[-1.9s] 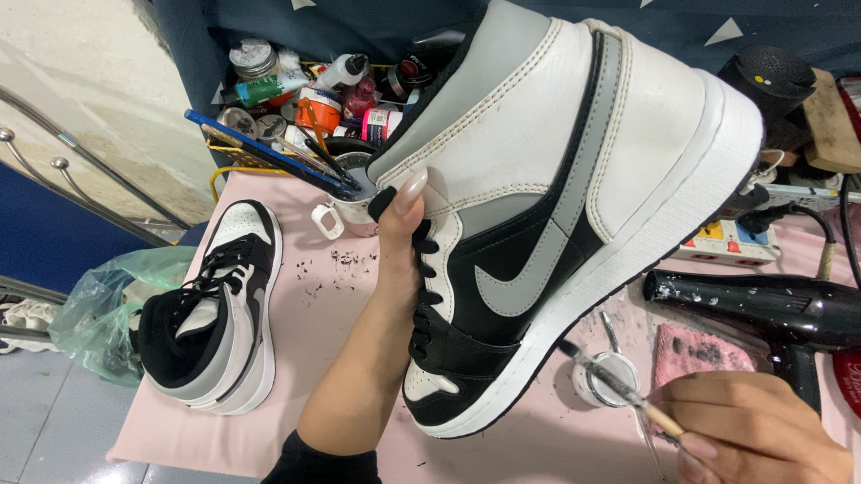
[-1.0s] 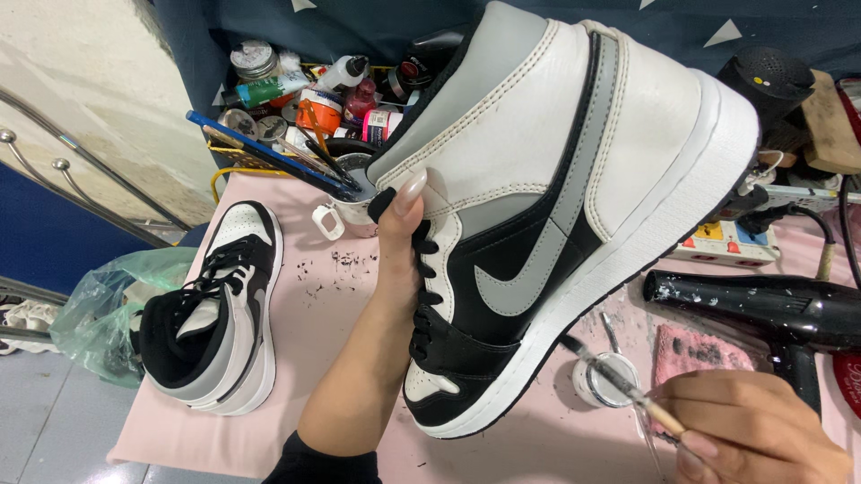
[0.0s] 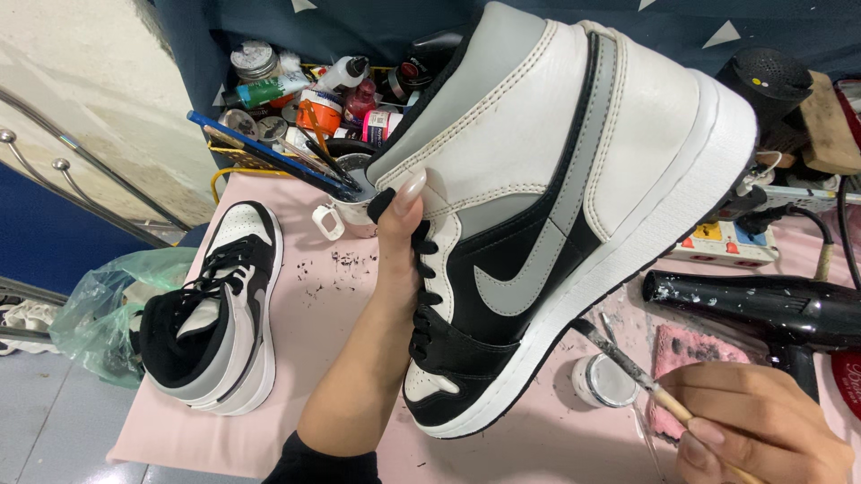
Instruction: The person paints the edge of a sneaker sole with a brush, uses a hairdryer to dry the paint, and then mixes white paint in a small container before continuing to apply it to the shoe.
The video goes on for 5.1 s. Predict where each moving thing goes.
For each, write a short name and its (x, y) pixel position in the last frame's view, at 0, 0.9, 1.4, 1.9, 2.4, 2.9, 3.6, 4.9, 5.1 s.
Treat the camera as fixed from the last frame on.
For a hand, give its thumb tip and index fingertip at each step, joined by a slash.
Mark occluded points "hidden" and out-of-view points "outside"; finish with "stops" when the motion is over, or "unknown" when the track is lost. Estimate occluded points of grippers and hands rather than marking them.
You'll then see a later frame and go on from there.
black, white and grey high-top sneaker: (550, 223) (549, 224) (548, 225) (549, 227) (548, 226) (548, 227) (488, 233) (456, 245) (454, 247)
wooden paintbrush with blue end: (686, 418) (693, 415) (688, 422) (712, 404) (707, 411) (715, 417) (854, 423) (627, 475) (621, 481)
left hand: (408, 187)/(445, 161) (410, 188)/(455, 161) (411, 184)/(454, 163) (416, 178)/(454, 160) (414, 182)/(449, 161) (418, 180)/(447, 158) (390, 170)/(473, 156) (338, 236)/(396, 198) (338, 235)/(395, 198)
right hand: (671, 422)/(690, 417) (680, 409)/(700, 412) (674, 417)/(694, 421) (693, 397)/(707, 394) (689, 401)/(707, 397) (687, 399)/(712, 398) (826, 405)/(786, 393) (640, 427)/(672, 416) (631, 434)/(652, 433)

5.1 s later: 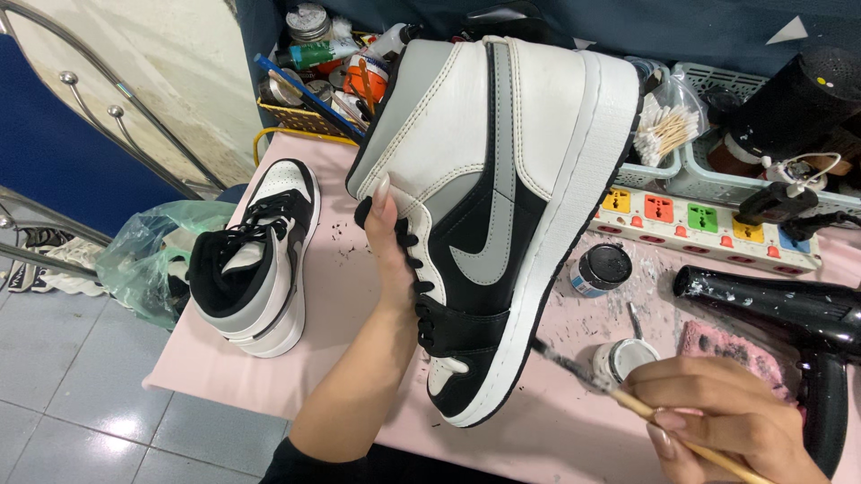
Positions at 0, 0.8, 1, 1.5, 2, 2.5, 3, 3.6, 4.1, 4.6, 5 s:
black, white and grey high-top sneaker: (491, 215) (485, 208) (479, 209) (461, 228) (461, 271) (476, 279) (481, 289) stops
wooden paintbrush with blue end: (655, 417) (646, 441) (639, 454) outside outside outside stops
black hairdryer: (807, 315) (807, 315) (807, 315) (807, 315) (807, 315) (855, 329) outside outside outside (846, 431) outside
left hand: (381, 190)/(436, 163) (375, 183)/(415, 158) (374, 176)/(460, 153) (374, 193)/(425, 174) (376, 241)/(416, 220) (403, 253)/(431, 235) (414, 256)/(442, 236) (418, 257)/(453, 242) stops
right hand: (650, 414)/(673, 413) (640, 428)/(665, 438) (632, 438)/(644, 431) (786, 337)/(802, 336) (736, 379)/(731, 347) (814, 373)/(838, 380) outside (815, 468)/(830, 446) (809, 483)/(820, 452) (797, 483)/(807, 461) (813, 471)/(823, 455)

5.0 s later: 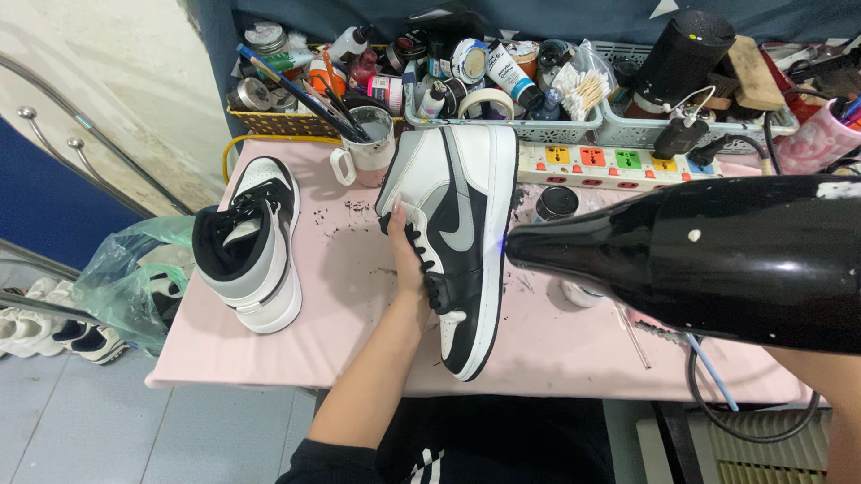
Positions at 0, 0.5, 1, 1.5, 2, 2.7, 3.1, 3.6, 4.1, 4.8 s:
black, white and grey high-top sneaker: (455, 234) (457, 233) (455, 236) (451, 235) (453, 232) (454, 230) (455, 230) (465, 231) (473, 227) (469, 221)
black hairdryer: (760, 262) (768, 252) (744, 263) (727, 283) (765, 246) (756, 209) (722, 208) stops
left hand: (398, 207)/(429, 198) (396, 207)/(435, 202) (394, 204)/(434, 199) (391, 205)/(426, 200) (395, 205)/(424, 197) (396, 203)/(422, 193) (396, 202)/(423, 192) (404, 188)/(464, 181) (413, 182)/(469, 171) (412, 169)/(422, 163)
right hand: (735, 327)/(739, 313) (731, 314)/(738, 301) (721, 328)/(728, 300) (723, 325)/(731, 304) (731, 279)/(754, 268) (735, 263)/(745, 261) (710, 258)/(723, 259) (680, 280)/(680, 257) (554, 353)/(535, 313) (709, 267)/(728, 243)

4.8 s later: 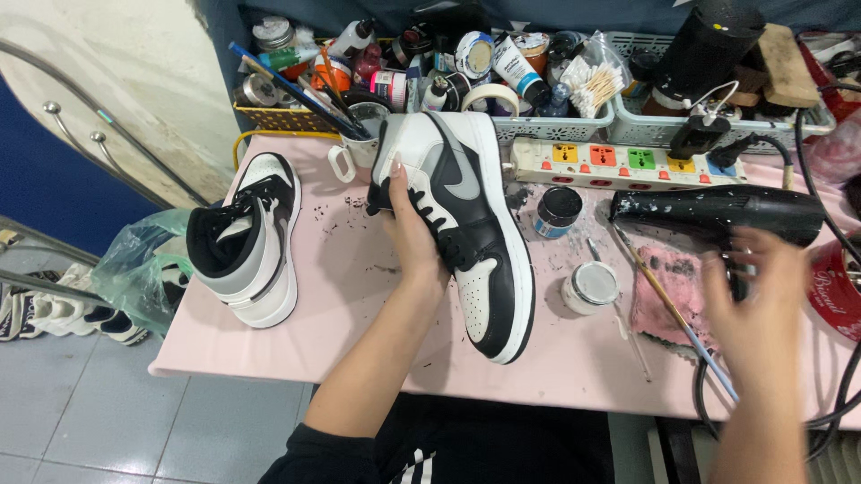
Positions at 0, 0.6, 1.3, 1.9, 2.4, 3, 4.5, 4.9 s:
black, white and grey high-top sneaker: (457, 222) (457, 212) (453, 205) (456, 206) (458, 206) (481, 231) (522, 254) (507, 264)
black hairdryer: (737, 215) (788, 182) (805, 357) (838, 249) (767, 218) stops
left hand: (395, 167)/(410, 160) (396, 157)/(411, 148) (392, 153)/(399, 149) (395, 158)/(401, 151) (396, 163)/(430, 153) (419, 209)/(437, 196) (503, 263)/(482, 242) (466, 304)/(455, 276)
right hand: (715, 275)/(738, 249) (751, 250)/(772, 247) (782, 377)/(806, 371) (791, 311)/(816, 311) (742, 269)/(764, 262) (608, 276)/(564, 236) (499, 300)/(518, 270) (512, 300)/(529, 270)

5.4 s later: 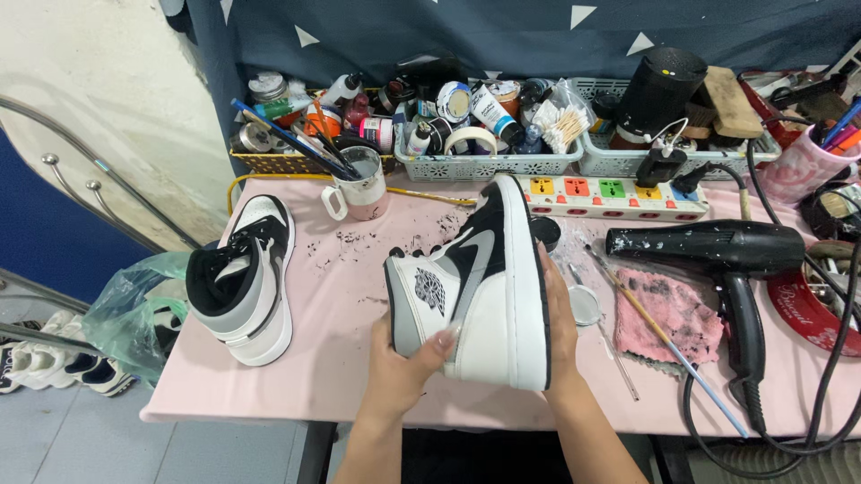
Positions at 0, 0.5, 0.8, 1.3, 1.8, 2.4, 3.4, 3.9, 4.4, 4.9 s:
black, white and grey high-top sneaker: (478, 289) (476, 269) (471, 267) (477, 278) (486, 276) (483, 280) (460, 272) (457, 275) (425, 265) (428, 267)
left hand: (447, 331)/(441, 316) (464, 365)/(447, 324) (463, 380)/(446, 352) (461, 391)/(437, 340) (454, 376)/(426, 312) (433, 321)/(414, 305) (398, 293)/(376, 287) (399, 296)/(376, 289) (374, 294)/(356, 284) (403, 315)/(370, 317)
right hand: (513, 303)/(544, 267) (497, 348)/(546, 275) (558, 301)/(540, 276) (545, 337)/(533, 283) (539, 360)/(542, 286) (532, 336)/(532, 297) (513, 345)/(516, 288) (502, 342)/(494, 298) (576, 333)/(577, 305) (599, 340)/(616, 336)

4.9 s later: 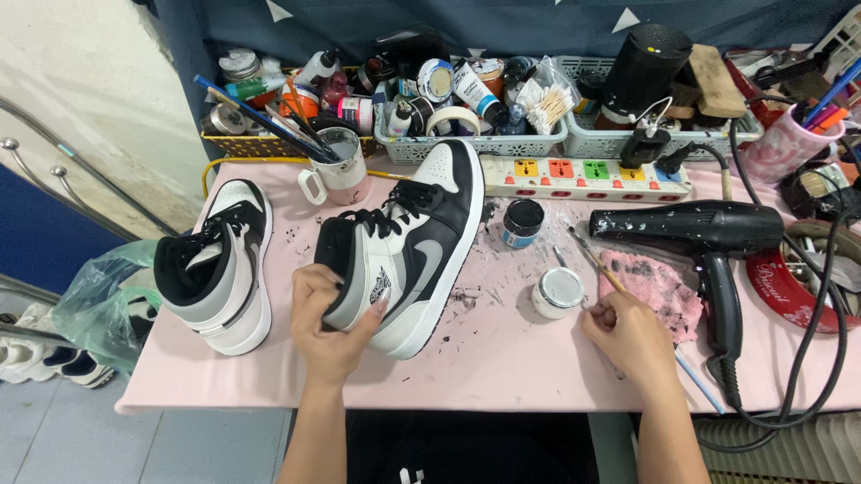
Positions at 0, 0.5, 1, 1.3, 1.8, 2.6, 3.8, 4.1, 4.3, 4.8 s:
black, white and grey high-top sneaker: (406, 253) (367, 274) (353, 284) stops
small jar of white paint: (557, 292) (557, 292) (531, 285) (505, 260) stops
white acrylic paint tube: (475, 90) (475, 90) (475, 90) (475, 90) (459, 79) (461, 208) (483, 261) (486, 257) (486, 237) (477, 206)
black tube cap: (496, 114) (496, 114) (496, 114) (496, 114) (484, 106) (535, 250) (530, 294) (533, 289) (530, 277) (565, 270)
thin metal stirring tool: (589, 309) (584, 301) (575, 282) stops
left hand: (382, 303)/(346, 307) (350, 357)/(319, 356) (331, 352)/(302, 344) (337, 342)/(309, 318) (484, 247)/(472, 232) (491, 216)/(494, 201) (480, 255)/(491, 244) (485, 249)/(492, 239) (491, 236)/(491, 222) (489, 210)/(484, 196)
right hand: (582, 318)/(599, 313) (587, 308)/(602, 297) (542, 312)/(560, 282) (548, 282)/(547, 253) (482, 128)/(502, 106) (537, 254)/(517, 234) (527, 304)/(530, 306) (528, 310)/(545, 263) (527, 296)/(537, 265) (550, 286)/(574, 264)

